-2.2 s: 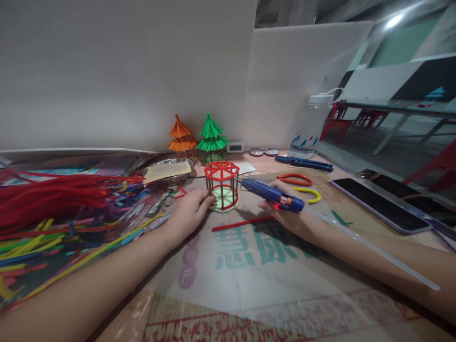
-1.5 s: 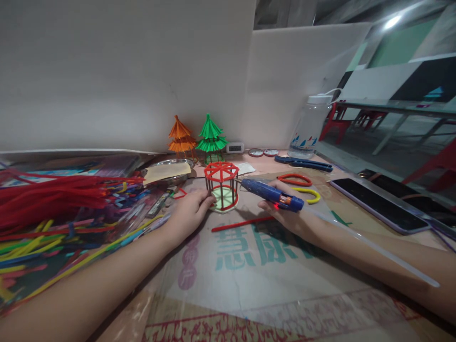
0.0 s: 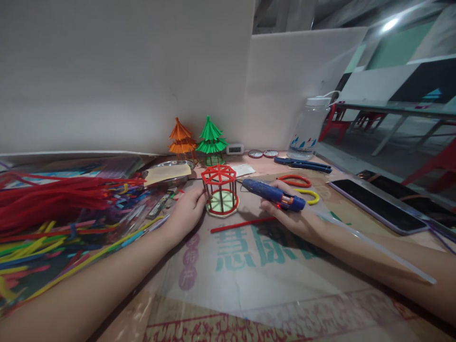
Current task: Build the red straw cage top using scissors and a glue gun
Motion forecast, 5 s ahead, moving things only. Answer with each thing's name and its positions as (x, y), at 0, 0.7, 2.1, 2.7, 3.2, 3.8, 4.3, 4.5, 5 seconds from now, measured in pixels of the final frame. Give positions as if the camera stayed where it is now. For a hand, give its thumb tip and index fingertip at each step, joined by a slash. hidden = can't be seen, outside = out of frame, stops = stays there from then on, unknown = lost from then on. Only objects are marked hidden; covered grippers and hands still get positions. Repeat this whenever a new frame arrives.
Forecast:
blue hot glue gun: (274, 195) (273, 196) hidden (272, 193) (271, 187) (255, 155) stops
short red straw: (242, 224) (242, 224) (242, 224) (242, 224) (242, 224) (242, 224) (242, 224) (242, 224) (236, 213)
left hand: (208, 193)/(211, 199) (208, 195)/(210, 201) (209, 195)/(211, 202) (209, 195)/(209, 204) (208, 195)/(208, 203) (213, 199)/(212, 207) (214, 200)/(214, 206) (214, 200)/(214, 206) (211, 196)/(208, 187)

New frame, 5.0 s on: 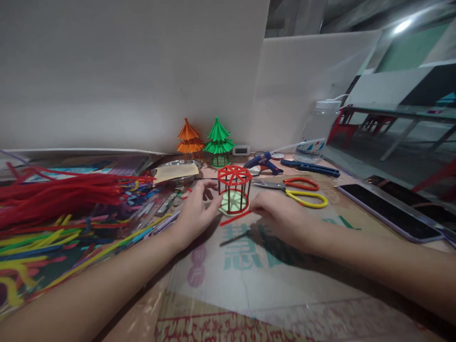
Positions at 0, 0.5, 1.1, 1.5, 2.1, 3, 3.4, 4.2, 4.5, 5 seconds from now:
short red straw: (246, 214) (241, 224) (239, 230) (238, 230) (239, 230) (245, 228) stops
long red straw: hidden hidden hidden hidden (175, 147) (300, 154) (263, 176) (260, 196) (255, 199) (252, 199)
left hand: (219, 196)/(217, 187) (212, 195)/(214, 195) (89, 173)/(103, 176) (110, 166)/(120, 167) (171, 146)/(178, 150) unknown
right hand: (255, 210)/(251, 215) (257, 223)/(244, 220) (248, 229)/(248, 230) (249, 226)/(248, 231) (248, 226)/(249, 231) (306, 150)/(260, 159) (275, 177)/(252, 173) (252, 196)/(254, 199) (250, 197)/(253, 201) (248, 199)/(253, 204)

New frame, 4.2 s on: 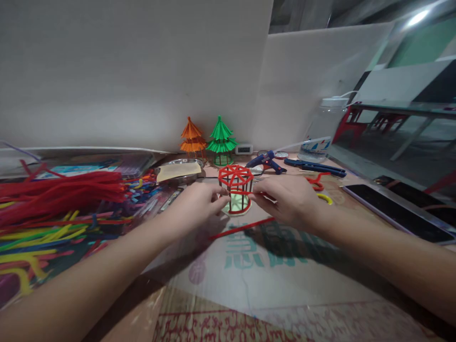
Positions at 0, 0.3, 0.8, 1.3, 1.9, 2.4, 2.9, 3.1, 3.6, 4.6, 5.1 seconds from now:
long red straw: (262, 195) (257, 198) (254, 198) (256, 194) (256, 191) (254, 186) (255, 182) (256, 177) (250, 182) (248, 188) (246, 191)
left hand: (228, 197)/(225, 209) (234, 201)/(234, 211) (235, 202)/(234, 212) (235, 202)/(234, 211) (235, 188)/(236, 210) (235, 188)/(235, 210) (232, 188)/(232, 210) (233, 187)/(233, 208) (228, 187)/(226, 209) (233, 191)/(229, 170) (236, 194)/(241, 189)
right hand: (253, 195)/(256, 198) (252, 196)/(255, 200) (249, 198)/(255, 203) (251, 193)/(256, 198) (252, 191)/(257, 198) (255, 188)/(253, 189) (258, 183)/(256, 184) (259, 179)/(250, 174) (258, 183)/(244, 177) (253, 192)/(246, 188) (246, 196)/(240, 194)

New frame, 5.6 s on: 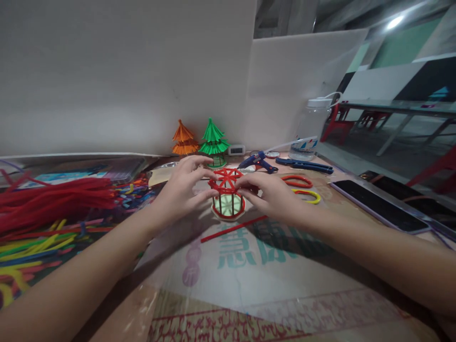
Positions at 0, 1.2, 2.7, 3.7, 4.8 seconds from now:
blue hot glue gun: (254, 160) (255, 159) (276, 161) (251, 163) (275, 198)
long red straw: (236, 190) (266, 196) (257, 251) (266, 250) (274, 226)
left hand: (218, 190)/(218, 180) (220, 198)/(205, 183) (226, 206)/(228, 186) (222, 206)/(224, 185) (223, 203)/(220, 191)
right hand: (243, 191)/(235, 191) (263, 162)/(268, 169) (268, 171)/(273, 185) (252, 176)/(252, 171) (262, 208)/(268, 207)

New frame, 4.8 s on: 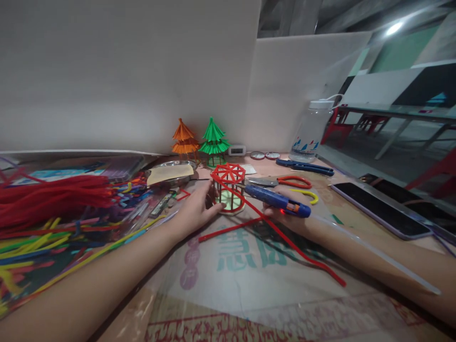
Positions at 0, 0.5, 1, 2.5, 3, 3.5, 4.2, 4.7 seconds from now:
long red straw: (274, 228) (272, 225) (269, 227) (269, 228) (272, 224) (273, 224) (273, 224) (267, 222)

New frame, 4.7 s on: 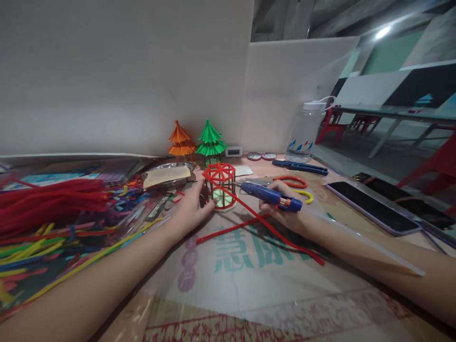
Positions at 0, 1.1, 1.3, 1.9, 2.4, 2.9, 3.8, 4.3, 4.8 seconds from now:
long red straw: (264, 222) (265, 222) (264, 222) (241, 185) (244, 179) (241, 175) (226, 177) stops
left hand: (216, 199)/(213, 188) (215, 200)/(213, 188) (215, 200)/(213, 189) (215, 201)/(214, 187) (214, 202)/(213, 192) (215, 200)/(213, 188) (212, 184)/(213, 183) (216, 187)/(216, 183) (216, 186)/(219, 184)

